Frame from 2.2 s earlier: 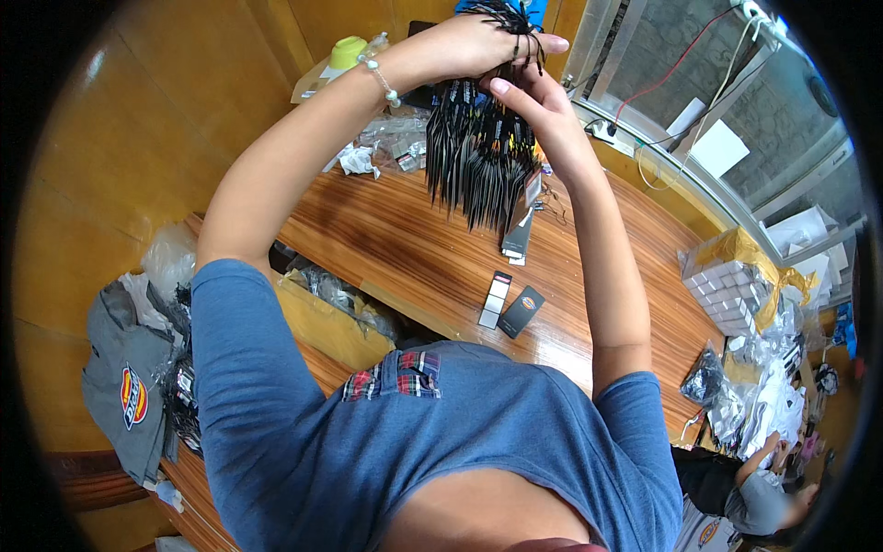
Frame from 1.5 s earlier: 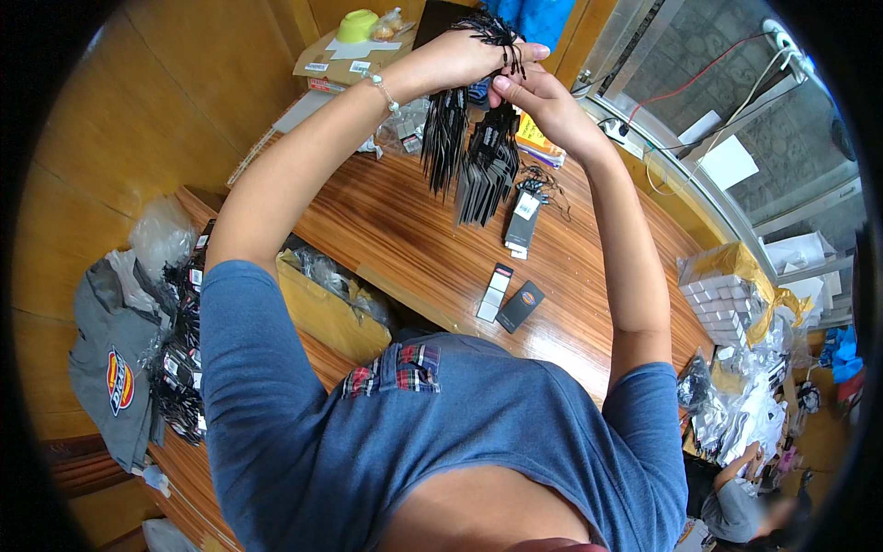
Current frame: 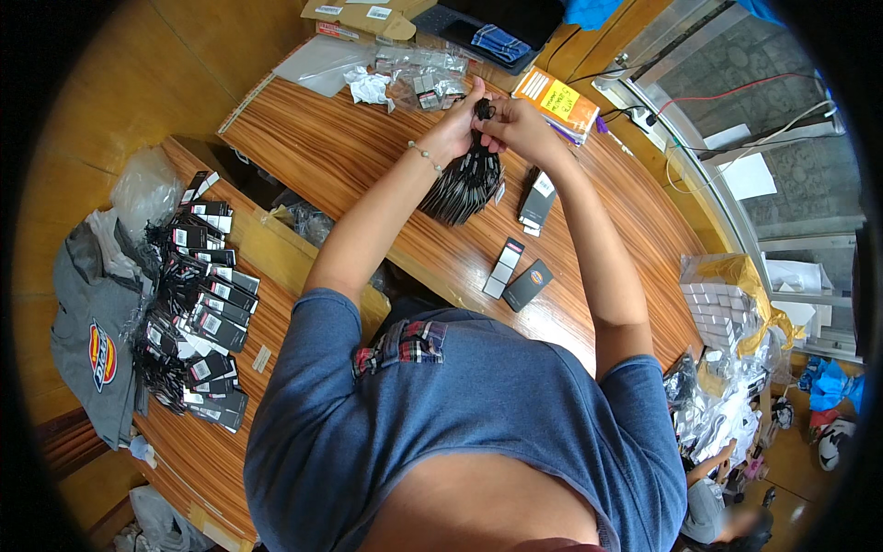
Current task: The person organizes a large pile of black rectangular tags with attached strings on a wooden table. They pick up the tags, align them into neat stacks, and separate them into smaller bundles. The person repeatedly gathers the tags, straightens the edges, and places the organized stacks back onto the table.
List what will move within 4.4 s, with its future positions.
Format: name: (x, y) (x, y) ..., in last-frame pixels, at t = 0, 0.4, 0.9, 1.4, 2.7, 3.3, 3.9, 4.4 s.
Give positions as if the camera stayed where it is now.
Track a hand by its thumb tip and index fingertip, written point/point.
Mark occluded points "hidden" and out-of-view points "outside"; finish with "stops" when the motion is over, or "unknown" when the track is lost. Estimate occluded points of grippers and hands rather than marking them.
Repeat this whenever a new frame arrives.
left hand: (478, 78)/(506, 107) (477, 78)/(497, 105) (453, 70)/(479, 102) (466, 74)/(477, 107) (475, 66)/(499, 94) (485, 71)/(508, 99) (498, 75)/(515, 97) (500, 79)/(517, 106)
right hand: (476, 125)/(482, 132) (484, 118)/(485, 125) (487, 119)/(481, 118) (477, 115)/(472, 115) (505, 84)/(497, 87) (517, 98)/(512, 96) (515, 92)/(513, 97) (524, 100)/(521, 109)

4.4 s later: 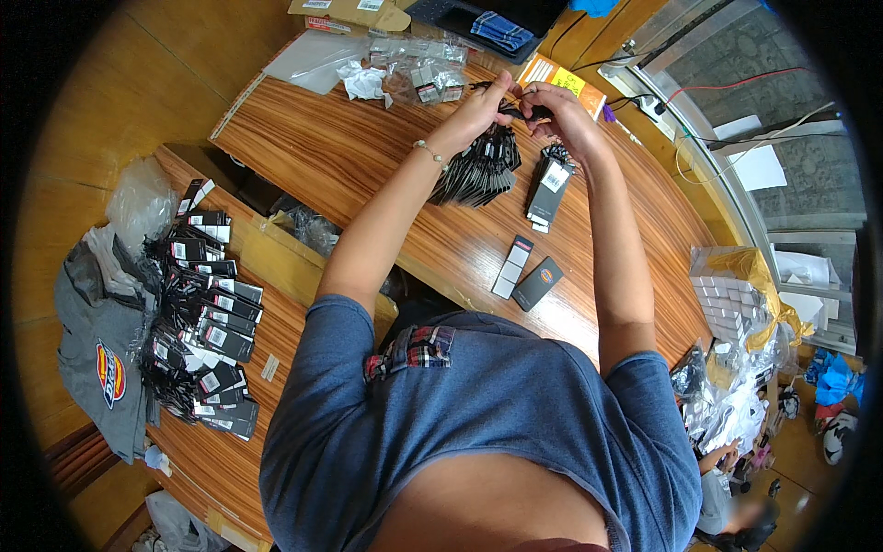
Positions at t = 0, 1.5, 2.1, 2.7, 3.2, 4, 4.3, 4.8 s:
large bundle of black tags with strings: (480, 166) (475, 160) (496, 171) (554, 165) (654, 309) (651, 396) (649, 395) (646, 389)
left hand: (504, 71)/(521, 98) (511, 63)/(511, 90) (542, 56)/(525, 82) (651, 75)/(626, 96) (739, 224)/(730, 237) (652, 330)/(671, 310) (643, 361)/(659, 355) (615, 337)/(619, 329)
right hand: (530, 94)/(528, 103) (476, 124)/(484, 90) (483, 106)/(478, 107) (569, 107)/(554, 107) (695, 269)/(683, 276) (666, 362)/(666, 378) (658, 364)/(662, 377) (653, 370)/(661, 381)

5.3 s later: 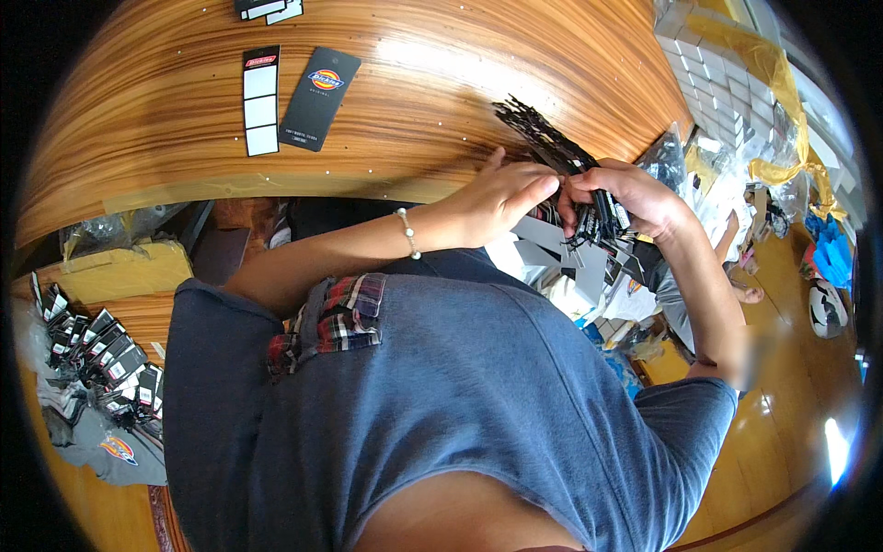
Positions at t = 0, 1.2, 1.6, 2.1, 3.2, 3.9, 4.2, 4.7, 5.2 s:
large bundle of black tags with strings: (586, 235) (587, 228) (758, 298) (800, 253) hidden hidden hidden hidden hidden
small stack of black tags with strings: (268, 8) (268, 8) (268, 8) (268, 8) outside outside outside outside outside
left hand: (554, 183)/(561, 186) (710, 154)/(667, 173) unknown
right hand: (576, 177)/(585, 200) (614, 164)/(597, 167) (814, 298)/(846, 231) unknown

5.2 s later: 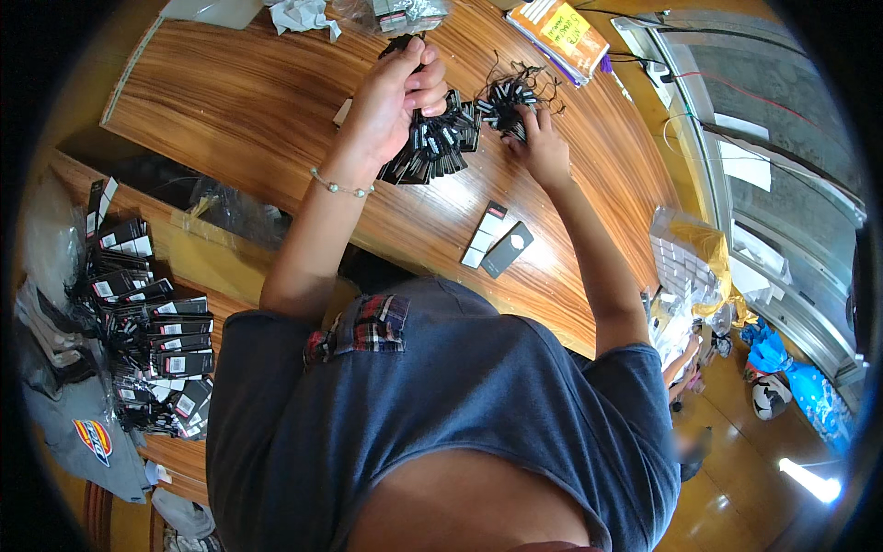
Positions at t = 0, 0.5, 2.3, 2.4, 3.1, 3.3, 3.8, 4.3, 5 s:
large bundle of black tags with strings: (436, 138) (414, 143) (380, 137) (380, 137) (376, 138) (377, 137) (379, 142) (383, 157) (393, 139)
small stack of black tags with strings: (513, 113) (627, 89) (528, 128) (525, 129) (519, 149) (507, 155) (602, 113) (512, 25) (317, 111)
left hand: (420, 40)/(427, 69) (434, 51)/(442, 81) (510, 94)/(500, 82) (507, 92)/(498, 81) (495, 77)/(494, 64) (493, 77)/(487, 63) (459, 62)/(465, 84) (548, 173)/(504, 162) (331, 60)/(410, 44)
right hand: (510, 135)/(525, 106) (615, 80)/(600, 53) (619, 65)/(579, 65) (616, 68)/(571, 73) (628, 87)/(547, 85) (624, 96)/(549, 81) (615, 115)/(587, 64) (615, 29)/(580, 6) (465, 13)/outside

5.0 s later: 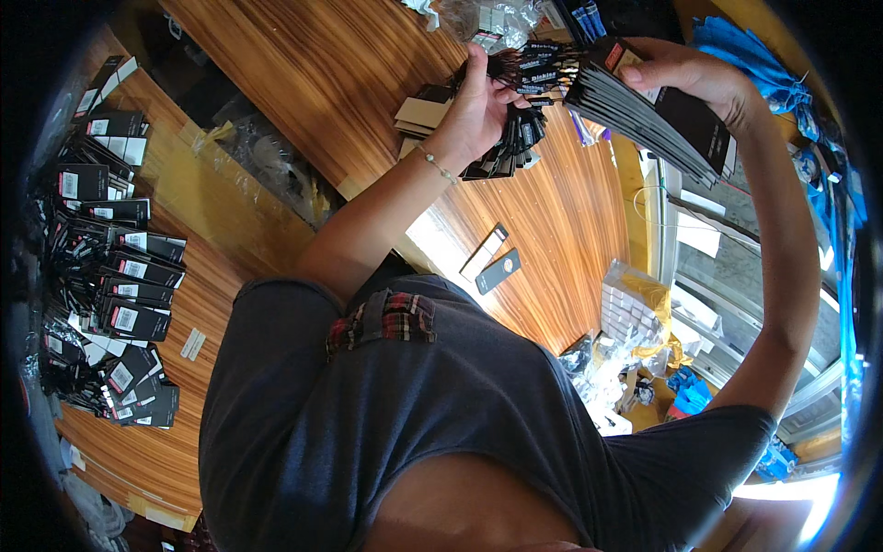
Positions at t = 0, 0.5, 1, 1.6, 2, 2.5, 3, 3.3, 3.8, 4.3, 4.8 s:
large bundle of black tags with strings: (476, 135) (472, 127) (551, 146) (687, 250) (655, 314) (629, 345) (612, 363) (603, 353) (562, 339) (569, 336) (575, 342)
small stack of black tags with strings: (651, 110) (621, 197) (559, 180) (656, 290) (627, 341) (611, 363) hidden hidden hidden hidden hidden
left hand: (463, 44)/(523, 66) (526, 42)/(537, 54) (696, 111)/(673, 122) (789, 244)/(766, 241) (740, 303)/(713, 295) (689, 348)/(661, 326) (678, 342)/(654, 336) (670, 321)/(650, 326) (622, 294)/(609, 299) (610, 266)/(604, 267) (593, 314)/(574, 324)
right hand: (625, 80)/(600, 54) (608, 212)/(590, 144) (547, 188)/(584, 130) (677, 261)/(706, 224) (692, 312)/(712, 271) (654, 340)/(670, 303) (645, 345)/(639, 337) (640, 334)/(628, 333) (591, 315)/(584, 326) (595, 312)/(587, 323) (589, 315)/(581, 328)

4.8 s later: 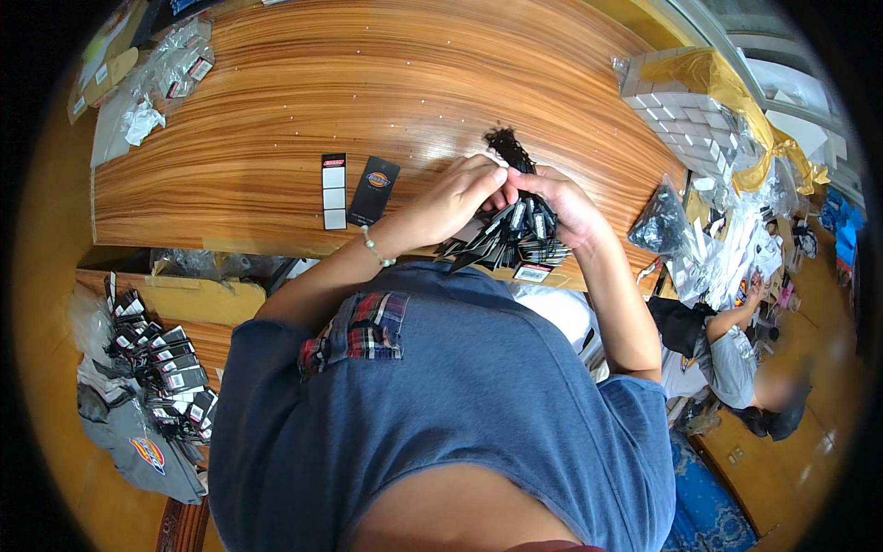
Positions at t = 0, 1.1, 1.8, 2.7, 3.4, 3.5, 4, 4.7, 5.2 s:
large bundle of black tags with strings: (513, 229) (431, 263) (115, 221) (143, 195) (498, 210) (531, 224) (523, 216) (542, 182) (624, 164)
thin rubber band: hidden hidden hidden (179, 37) (549, 41) (599, 81) (608, 133) (614, 111) hidden
left hand: (503, 166)/(507, 197) (498, 51)/(494, 107) (50, 180)/(62, 186) (87, 114)/(106, 116) (521, 3)/(540, 38) (580, 35)/(592, 72) (623, 80)/(617, 103) (681, 83)/(660, 93) (774, 117)/(732, 65)
right hand: (513, 169)/(513, 199) (395, 207)/(374, 181) (279, 77)/(276, 76) (177, 61)/(186, 58) (560, 47)/(550, 46) (606, 78)/(588, 71) (622, 149)/(611, 154) (582, 114)/(588, 72) (686, 74)/(672, 39)

